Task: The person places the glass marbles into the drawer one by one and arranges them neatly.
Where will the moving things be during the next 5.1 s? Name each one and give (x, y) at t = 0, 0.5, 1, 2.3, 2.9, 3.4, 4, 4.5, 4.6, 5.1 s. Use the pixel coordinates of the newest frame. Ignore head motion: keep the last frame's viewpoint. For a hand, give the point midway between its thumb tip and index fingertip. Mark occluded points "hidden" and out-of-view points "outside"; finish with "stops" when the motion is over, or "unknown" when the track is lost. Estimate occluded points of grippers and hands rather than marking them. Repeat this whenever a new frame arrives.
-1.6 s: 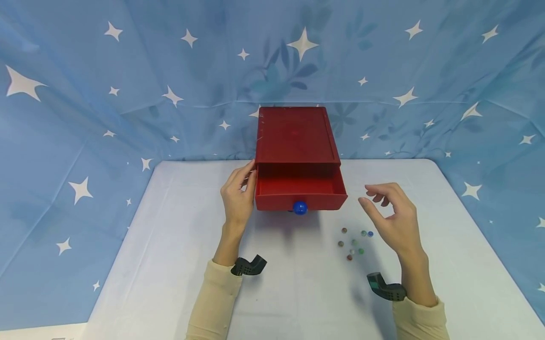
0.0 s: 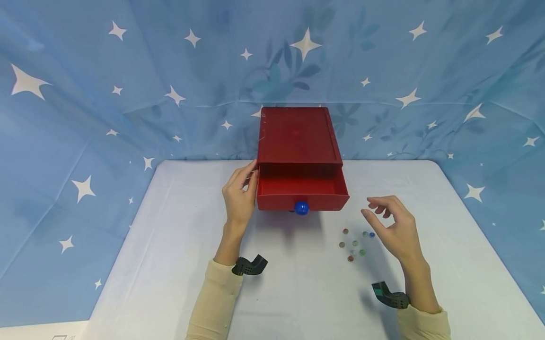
right hand: (371, 208) (370, 211) (369, 213) (362, 220) (357, 226) (353, 229) (351, 232) stops

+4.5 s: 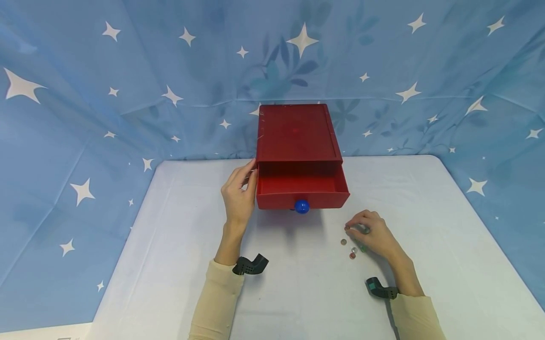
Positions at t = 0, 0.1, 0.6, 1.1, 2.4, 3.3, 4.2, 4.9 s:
reddish-brown glass marble: (347, 228) (347, 228) (348, 227) (349, 226) (353, 222) (355, 221) stops
right hand: (353, 231) (353, 231) (353, 231) (354, 230) (358, 225) (360, 223) stops

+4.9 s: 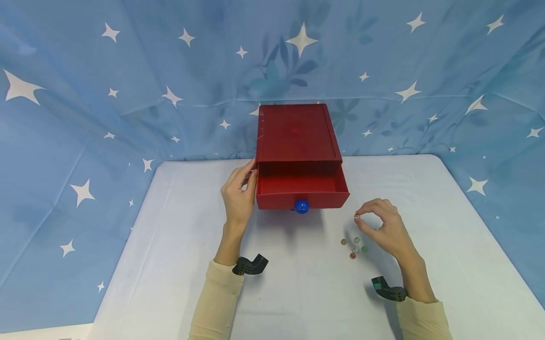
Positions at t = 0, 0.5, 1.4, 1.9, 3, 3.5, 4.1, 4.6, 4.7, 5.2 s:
reddish-brown glass marble: (358, 217) (358, 217) (359, 215) (360, 214) (361, 214) (362, 215) (363, 213) (364, 206) (363, 205) (356, 195)
right hand: (362, 219) (363, 218) (365, 217) (364, 217) (365, 218) (366, 219) (369, 218) (368, 209) (368, 208) (361, 196)

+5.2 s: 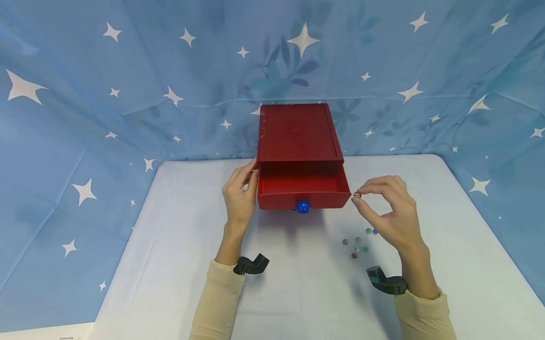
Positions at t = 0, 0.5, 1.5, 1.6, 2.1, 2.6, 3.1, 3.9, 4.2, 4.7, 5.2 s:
reddish-brown glass marble: (358, 195) (350, 190) (338, 182) (337, 181) (331, 178) (323, 175) (319, 173) hidden hidden hidden hidden
right hand: (363, 196) (355, 191) (344, 185) (342, 185) (337, 182) (329, 179) (324, 176) (324, 170) (327, 169) (338, 170) (349, 172)

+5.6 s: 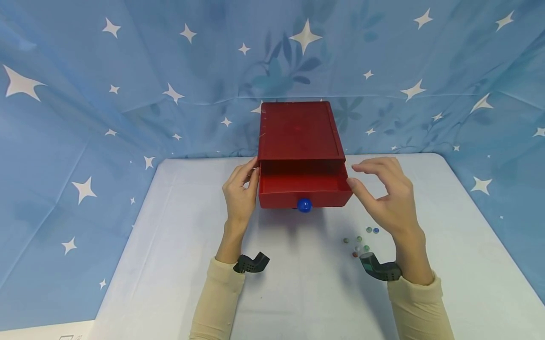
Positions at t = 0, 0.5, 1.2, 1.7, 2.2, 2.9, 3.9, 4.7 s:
right hand: (357, 175) (363, 180) (365, 190) (368, 195) (369, 201) (369, 210) (361, 223) (354, 234)

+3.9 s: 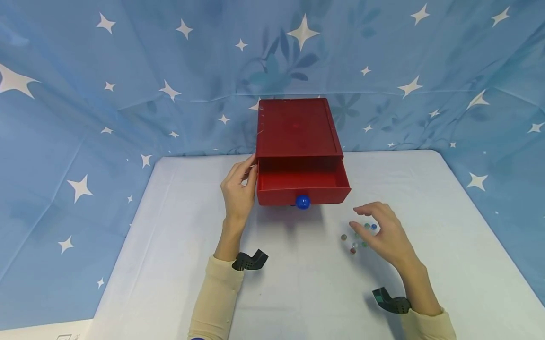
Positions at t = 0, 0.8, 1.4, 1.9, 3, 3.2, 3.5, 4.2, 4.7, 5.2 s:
right hand: (359, 219) (352, 231) (350, 236) (350, 238) (348, 241) (348, 241) (348, 240) (349, 238) (350, 235) (350, 233)

